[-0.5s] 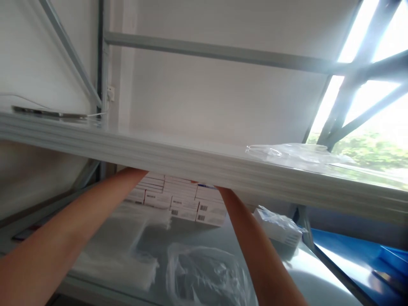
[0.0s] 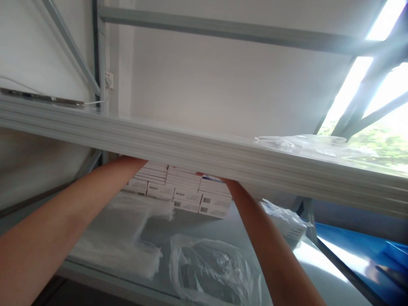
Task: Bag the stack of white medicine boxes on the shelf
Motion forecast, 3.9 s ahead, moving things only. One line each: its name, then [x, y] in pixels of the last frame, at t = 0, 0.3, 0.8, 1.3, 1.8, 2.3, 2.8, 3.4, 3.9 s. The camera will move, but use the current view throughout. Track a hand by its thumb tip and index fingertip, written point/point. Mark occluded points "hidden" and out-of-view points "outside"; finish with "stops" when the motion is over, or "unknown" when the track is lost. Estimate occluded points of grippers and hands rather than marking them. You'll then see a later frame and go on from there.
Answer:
clear plastic bag: [214, 270] [214, 270] [214, 270] [214, 270] [214, 270] [214, 270] [220, 260] [221, 254] [220, 251]
stack of white medicine boxes: hidden [193, 173] [261, 304] [252, 294] [244, 277] [241, 292] stops

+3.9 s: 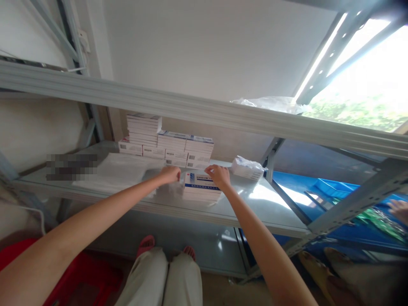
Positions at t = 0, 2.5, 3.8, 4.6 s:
clear plastic bag: [200, 186] [198, 182] [198, 180] [198, 177]
left hand: [176, 179]/[178, 180] [168, 172]/[172, 177] [186, 199]/[182, 188] [184, 197]/[178, 191]
right hand: [208, 170]/[206, 172] [231, 175]/[228, 180] [210, 199]/[210, 198] [208, 201]/[211, 198]

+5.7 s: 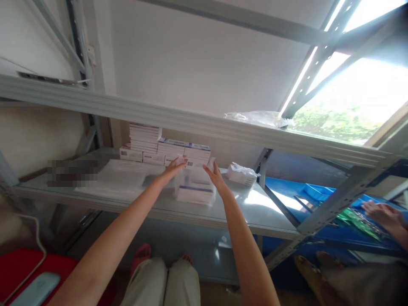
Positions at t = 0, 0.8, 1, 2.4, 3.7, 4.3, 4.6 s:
left hand: [188, 163]/[189, 159] [198, 160]/[198, 167] [193, 157]/[192, 160] [179, 191]/[172, 186] [184, 155]/[183, 159] [181, 165]/[181, 166] [182, 164]/[181, 165]
right hand: [204, 167]/[213, 160] [202, 157]/[201, 165] [208, 157]/[204, 163] unknown

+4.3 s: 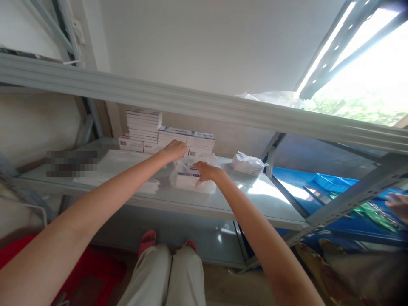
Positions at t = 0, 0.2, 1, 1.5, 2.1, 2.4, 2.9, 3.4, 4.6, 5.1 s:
clear plastic bag: [195, 173] [194, 172] [196, 173] [197, 171] [197, 168] [197, 168] [199, 157] [199, 178] [198, 180] [198, 183]
stack of white medicine boxes: [193, 178] [192, 178] [194, 180] [196, 179] [196, 179] [196, 179] [197, 165] [197, 189] stops
left hand: [182, 155]/[182, 155] [183, 154]/[182, 154] [186, 156]/[188, 153] [167, 152]/[168, 155] [177, 135]/[179, 136] [178, 134]/[181, 137] [176, 124]/[181, 125] [184, 141]/[188, 141] [193, 156]/[193, 161] [200, 163]/[203, 160]
right hand: [199, 187]/[191, 169] [195, 184]/[189, 167] [196, 183]/[192, 167] [224, 163]/[224, 160] [226, 147]/[224, 147] [225, 144]/[223, 149] [227, 133]/[226, 141] [223, 149]/[222, 152] [211, 153]/[208, 161] unknown

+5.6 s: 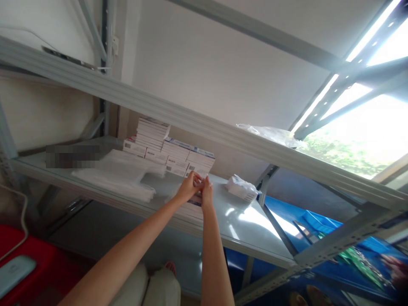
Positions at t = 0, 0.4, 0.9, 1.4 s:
left hand: [202, 188]/[200, 180] [199, 184]/[196, 176] [195, 176]/[193, 173] [197, 185]/[199, 183]
right hand: [206, 175]/[197, 176] [211, 176]/[198, 182] [193, 181]/[192, 181] [204, 185]/[204, 182]

